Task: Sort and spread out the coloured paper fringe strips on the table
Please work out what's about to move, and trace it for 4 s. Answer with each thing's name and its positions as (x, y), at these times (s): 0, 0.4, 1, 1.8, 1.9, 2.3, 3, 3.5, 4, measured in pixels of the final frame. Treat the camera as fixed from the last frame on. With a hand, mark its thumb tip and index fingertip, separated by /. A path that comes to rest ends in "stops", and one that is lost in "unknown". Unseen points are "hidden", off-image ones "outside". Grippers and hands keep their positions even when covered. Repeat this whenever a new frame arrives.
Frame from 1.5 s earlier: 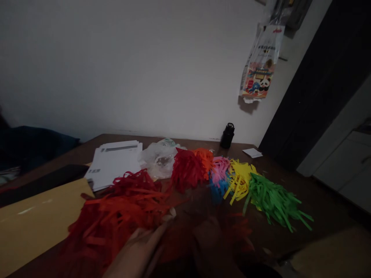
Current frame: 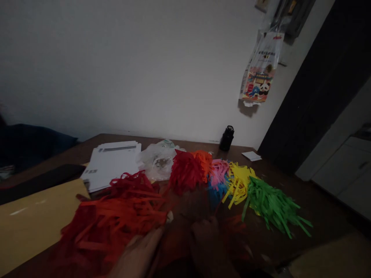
right hand: (196, 234)/(190, 240) (194, 236)/(190, 239) (195, 236)/(191, 240) (172, 267)/(170, 253) (172, 277)/(171, 262) (189, 265)/(197, 266) (193, 242)/(191, 248) (180, 241)/(175, 236) (193, 258)/(189, 258)

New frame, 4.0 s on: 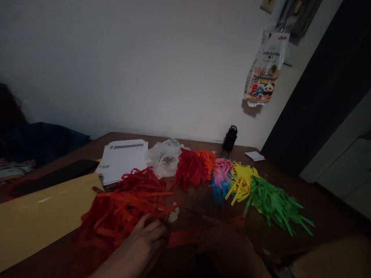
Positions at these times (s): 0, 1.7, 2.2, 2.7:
orange paper fringe sheet: (182, 237) (182, 255) (183, 243) (182, 247)
right hand: (198, 247)/(194, 247) (179, 277)/(180, 274) (189, 240)/(189, 246) (190, 241)/(194, 246)

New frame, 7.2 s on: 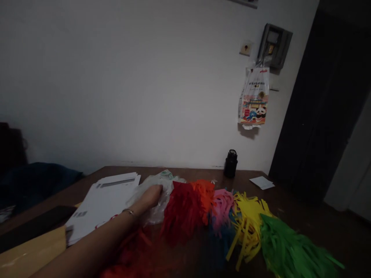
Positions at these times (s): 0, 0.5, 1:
left hand: (169, 191)/(167, 188) (148, 226)/(148, 227) outside

